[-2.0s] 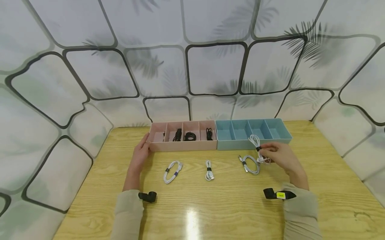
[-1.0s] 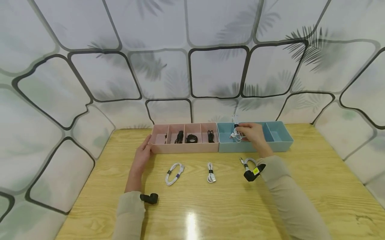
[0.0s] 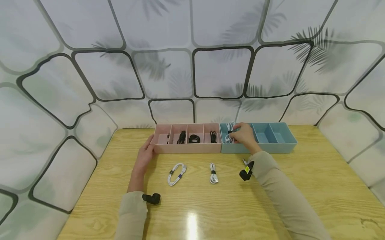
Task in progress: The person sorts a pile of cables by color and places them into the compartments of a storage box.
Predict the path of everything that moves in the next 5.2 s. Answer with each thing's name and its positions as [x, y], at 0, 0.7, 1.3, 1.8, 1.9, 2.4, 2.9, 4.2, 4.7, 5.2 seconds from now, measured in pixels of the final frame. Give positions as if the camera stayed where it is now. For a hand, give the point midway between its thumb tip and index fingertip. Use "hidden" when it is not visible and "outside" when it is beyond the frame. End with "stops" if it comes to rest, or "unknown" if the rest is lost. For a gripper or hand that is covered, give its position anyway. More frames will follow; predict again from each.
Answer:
round coiled white cable with black strap: [246, 163] [246, 163] [246, 163] [246, 163] [246, 163] [246, 163] [246, 163] [254, 154] [255, 135] [250, 130]
right hand: [232, 132] [232, 135] [234, 132] [240, 131] [243, 131] [253, 142] [258, 156] [257, 154] [259, 136] [256, 130]

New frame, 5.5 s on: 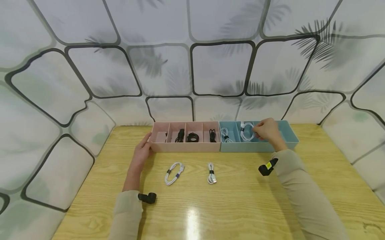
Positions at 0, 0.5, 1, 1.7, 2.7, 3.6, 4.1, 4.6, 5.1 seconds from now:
small folded white cable with black strap: [212, 173] [212, 173] [212, 173] [212, 173] [212, 173] [211, 173] [212, 174] [218, 175] [226, 173]
right hand: [254, 130] [253, 132] [252, 131] [252, 131] [240, 135] [211, 169] [211, 170] [218, 175] [225, 170]

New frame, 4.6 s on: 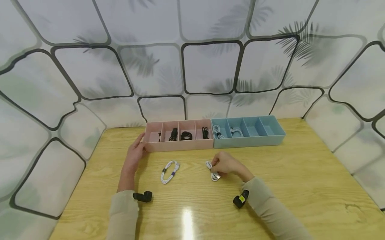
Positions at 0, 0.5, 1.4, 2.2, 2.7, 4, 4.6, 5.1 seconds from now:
small folded white cable with black strap: [213, 171] [220, 168] [245, 147] [262, 127] [261, 125] [257, 126] [253, 131] [253, 131]
right hand: [213, 170] [220, 165] [246, 146] [262, 126] [262, 124] [260, 124] [261, 124] [256, 124]

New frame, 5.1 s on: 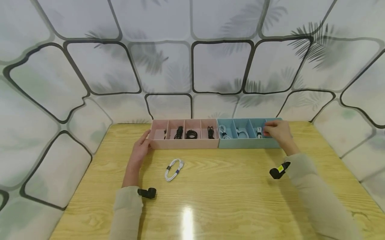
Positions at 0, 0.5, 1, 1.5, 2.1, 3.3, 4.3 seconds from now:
oval coiled white cable with two straps: [174, 170] [174, 170] [174, 170] [172, 169] [187, 172] [270, 131] [283, 128]
right hand: [264, 126] [228, 135] [191, 167] [179, 166] [191, 166] [271, 128] [285, 125]

